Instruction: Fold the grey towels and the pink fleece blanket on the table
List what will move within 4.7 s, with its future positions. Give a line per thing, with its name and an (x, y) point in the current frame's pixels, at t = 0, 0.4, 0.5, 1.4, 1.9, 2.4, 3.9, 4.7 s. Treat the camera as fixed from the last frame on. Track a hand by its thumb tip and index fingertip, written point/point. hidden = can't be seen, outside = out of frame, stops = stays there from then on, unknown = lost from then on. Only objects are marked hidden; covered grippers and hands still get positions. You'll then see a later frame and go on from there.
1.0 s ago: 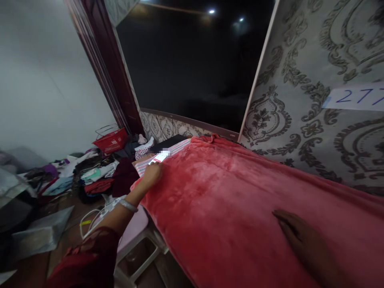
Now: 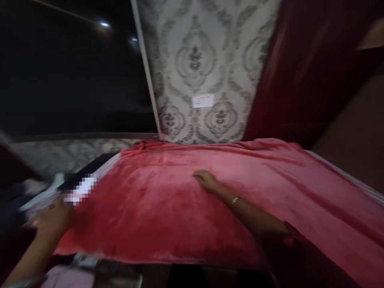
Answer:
pink fleece blanket: (207, 196) (207, 196) (207, 196) (212, 163) (213, 162) (214, 161) (218, 173) (214, 184)
right hand: (197, 178)/(192, 178) (244, 173)/(237, 169) (267, 168)/(258, 164) (288, 137)/(286, 136) (311, 143)/(308, 143) (315, 155)/(317, 156) outside outside

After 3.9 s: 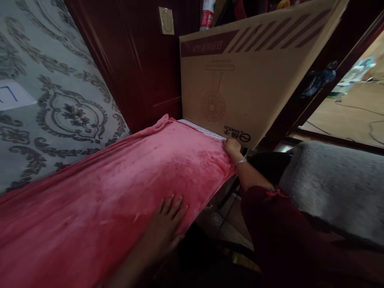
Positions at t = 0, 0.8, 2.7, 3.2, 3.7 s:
pink fleece blanket: (93, 212) (88, 235) (65, 247) stops
grey towel: (339, 188) (339, 188) (339, 188) (208, 225) (121, 249)
left hand: (181, 231)/(188, 207) (167, 229)/(170, 213) unknown
right hand: (223, 141)/(226, 143) (216, 146)/(218, 138) (347, 199)/(315, 196) unknown

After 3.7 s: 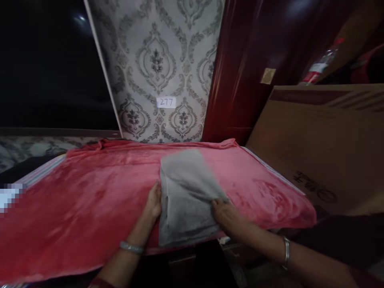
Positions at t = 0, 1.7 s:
left hand: (161, 179)/(171, 178) (147, 188)/(144, 189)
right hand: (221, 215)/(214, 215) (235, 188)/(237, 187)

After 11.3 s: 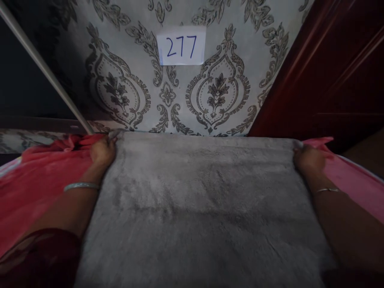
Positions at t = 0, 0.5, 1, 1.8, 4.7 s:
grey towel: (204, 212) (204, 214) (204, 212) (206, 216) (208, 240)
left hand: (116, 139)/(109, 141) (117, 142)/(109, 146) (117, 145)/(109, 146) (161, 154)/(158, 144) unknown
right hand: (295, 148)/(300, 149) (295, 144)/(300, 149) (294, 149)/(302, 152) (226, 161)/(221, 149) (357, 207)/(355, 218)

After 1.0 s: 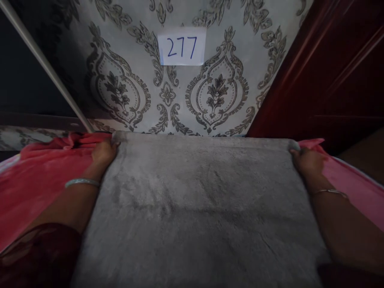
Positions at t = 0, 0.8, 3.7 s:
grey towel: (203, 212) (205, 215) (207, 240)
left hand: (118, 144)/(110, 146) (161, 154)/(158, 144) unknown
right hand: (293, 151)/(301, 154) (226, 161)/(220, 150) (354, 208)/(352, 219)

